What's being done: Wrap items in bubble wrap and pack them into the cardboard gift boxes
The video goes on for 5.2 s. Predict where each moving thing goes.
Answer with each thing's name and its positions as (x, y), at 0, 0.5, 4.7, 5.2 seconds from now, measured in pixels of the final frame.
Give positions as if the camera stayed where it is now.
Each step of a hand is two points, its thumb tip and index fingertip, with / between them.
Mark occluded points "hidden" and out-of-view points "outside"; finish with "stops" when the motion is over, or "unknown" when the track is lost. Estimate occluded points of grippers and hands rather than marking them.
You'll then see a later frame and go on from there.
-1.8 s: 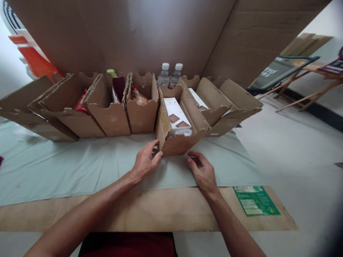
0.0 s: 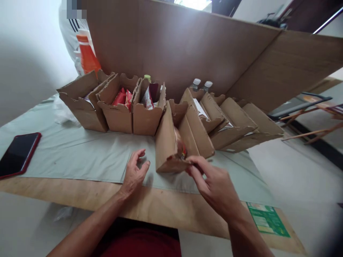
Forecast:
cardboard box holding a red cracker bag: (181, 139) (200, 172) (181, 134) (181, 134)
left hand: (147, 160)/(145, 151) (157, 171)/(157, 158) (71, 122)/(73, 118) (56, 104)/(59, 106)
right hand: (191, 165)/(184, 163) (237, 217)/(242, 192) unknown

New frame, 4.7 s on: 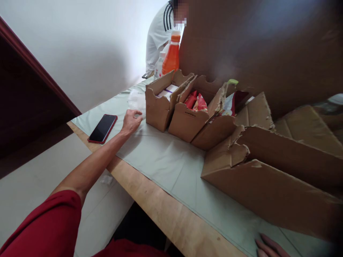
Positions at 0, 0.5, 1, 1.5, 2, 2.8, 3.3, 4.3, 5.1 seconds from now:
strip of bubble wrap: (136, 106) (138, 108) (153, 165) (195, 220) (234, 232) (242, 230) (240, 241) (264, 248) (235, 232)
left hand: (140, 116)/(141, 113) (136, 99)/(137, 101) (160, 185)/(156, 184) outside (214, 235)/(233, 226) (210, 216)/(224, 217) (200, 212)/(213, 214) (188, 199)/(195, 211) (188, 214)/(196, 201)

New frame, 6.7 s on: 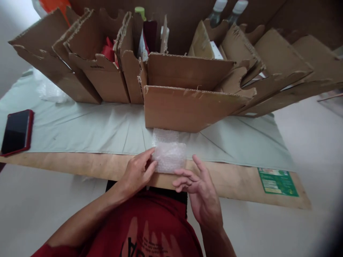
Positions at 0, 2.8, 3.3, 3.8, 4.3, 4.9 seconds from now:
cardboard box holding a red cracker bag: (190, 91) (194, 89) (190, 85) (197, 99) (208, 103) (173, 122)
strip of bubble wrap: (170, 153) (157, 97) (158, 94) (158, 94) (148, 100) (141, 122)
left hand: (153, 161)/(158, 152) (152, 112)/(161, 107) (154, 118)/(129, 80) (170, 123)/(153, 90) (156, 155)/(125, 108) (157, 175)/(125, 138)
right hand: (199, 178)/(193, 155) (163, 93)/(161, 100) unknown

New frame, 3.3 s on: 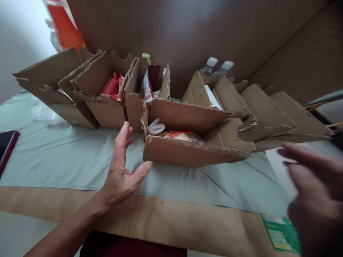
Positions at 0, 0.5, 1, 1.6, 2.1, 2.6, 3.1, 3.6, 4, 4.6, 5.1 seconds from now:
cardboard box holding a red cracker bag: (190, 137) (197, 149) (216, 184) (174, 184) (187, 183) hidden (179, 165) (181, 166) (191, 160) (184, 129) (182, 96)
strip of bubble wrap: (156, 128) (156, 128) (145, 140) (136, 159) (137, 160) (162, 139) (141, 154) (152, 173) (161, 167) (165, 134) hidden
left hand: (151, 162)/(128, 126) (168, 171)/(152, 132) (153, 226)/(121, 160) (151, 243)/(116, 194) (155, 233)/(126, 187) outside/(130, 179) (164, 241)/(133, 185) outside/(180, 226) (184, 256)/(193, 219) (185, 196)/(187, 163) (175, 170)/(178, 149)

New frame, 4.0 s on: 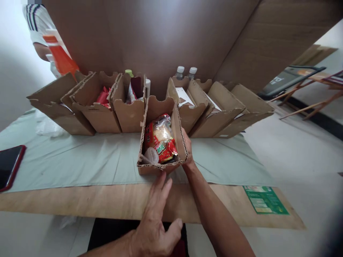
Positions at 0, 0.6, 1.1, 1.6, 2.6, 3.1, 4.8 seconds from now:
cardboard box holding a red cracker bag: (162, 137) (161, 120) (156, 97) stops
cardboard box holding a red-and-white pouch: (130, 104) (130, 104) (130, 104) (124, 100) (158, 166) (175, 134) (173, 132)
strip of bubble wrap: (151, 156) (152, 130) hidden hidden hidden hidden hidden
left hand: (173, 219)/(171, 181) (170, 174)/(168, 146) (165, 159)/(165, 142) (149, 187)/(156, 176) (120, 182)/(110, 161) (146, 156)/(145, 142) (35, 164)/(43, 159)
right hand: (179, 131)/(171, 123) (179, 135)/(171, 132) (179, 134)/(171, 134) (140, 118)/(137, 100) (219, 188)/(223, 157) (187, 158)/(191, 152) (187, 177)/(186, 166)

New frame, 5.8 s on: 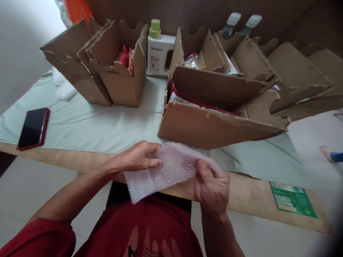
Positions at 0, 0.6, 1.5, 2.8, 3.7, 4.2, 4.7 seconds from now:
strip of bubble wrap: (169, 168) (223, 173) (173, 157) (173, 157) (157, 161) (174, 157) (177, 159)
left hand: (161, 162)/(162, 159) (146, 168)/(145, 169) (134, 140)/(133, 129) (132, 146)/(131, 135) (117, 131)/(121, 116) (113, 150)/(119, 151) (148, 151)/(153, 151)

